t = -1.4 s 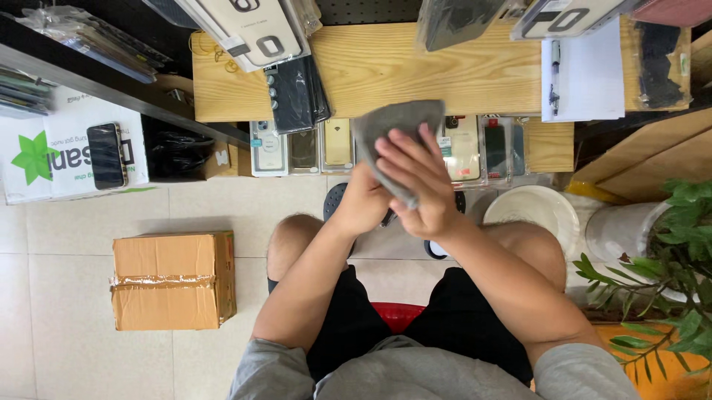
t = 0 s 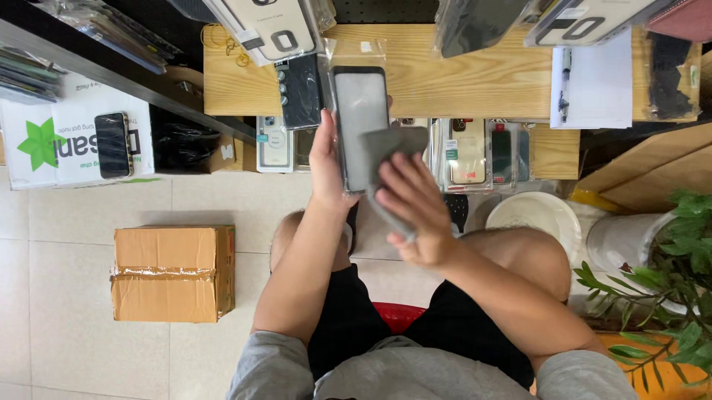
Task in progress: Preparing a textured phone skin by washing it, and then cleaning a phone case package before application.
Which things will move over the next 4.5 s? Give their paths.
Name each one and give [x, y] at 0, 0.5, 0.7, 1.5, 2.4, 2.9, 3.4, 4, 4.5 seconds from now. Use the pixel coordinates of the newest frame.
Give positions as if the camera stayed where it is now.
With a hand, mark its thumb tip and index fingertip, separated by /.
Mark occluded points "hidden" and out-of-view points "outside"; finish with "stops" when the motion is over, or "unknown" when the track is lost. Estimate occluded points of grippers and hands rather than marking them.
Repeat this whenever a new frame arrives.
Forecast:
gray cleaning cloth: [394, 164] [428, 126] [463, 112] [394, 155] [426, 142] [446, 135] [423, 136] [455, 93] [456, 89]
black-rimmed phone case in clear plastic sleeve: [360, 120] [398, 199] [430, 194] [384, 128] [388, 155] [390, 169] [389, 172] [369, 150] [357, 129]
left hand: [327, 113]/[365, 95] [378, 144]/[422, 134] [437, 196]/[438, 138] [357, 137]/[347, 92] [418, 182]/[426, 173] [394, 158]/[407, 123] [392, 157]/[402, 132] [350, 130]/[346, 94] [338, 116]/[324, 80]
right hand: [400, 232]/[379, 184] [402, 163]/[396, 123] [470, 123]/[458, 91] [367, 199]/[362, 159] [401, 181]/[384, 153] [465, 138]/[445, 139] [437, 119]/[424, 120] [478, 91]/[486, 102] [417, 153]/[414, 137]

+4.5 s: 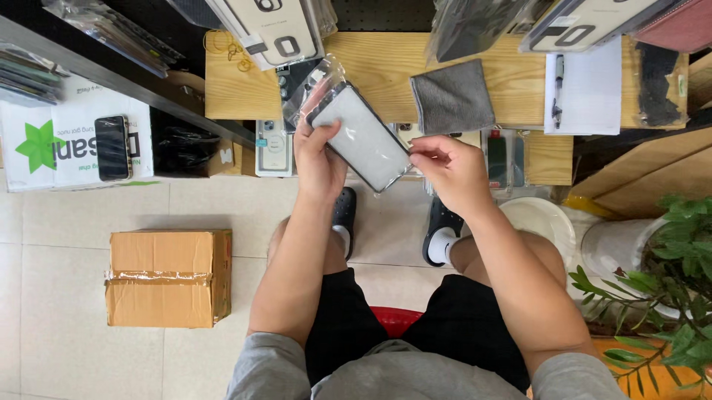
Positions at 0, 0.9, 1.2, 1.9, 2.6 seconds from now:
black-rimmed phone case in clear plastic sleeve: [357, 134] [354, 123] [351, 121] [360, 117] [368, 118]
left hand: [338, 121]/[325, 87] [352, 116]/[333, 105] [349, 118]/[330, 108] [355, 118]/[343, 110] [344, 113]/[338, 105]
right hand: [415, 158]/[412, 143] [419, 146]/[432, 140] [420, 146]/[419, 145] [421, 151]/[418, 135] [421, 145]/[422, 146]

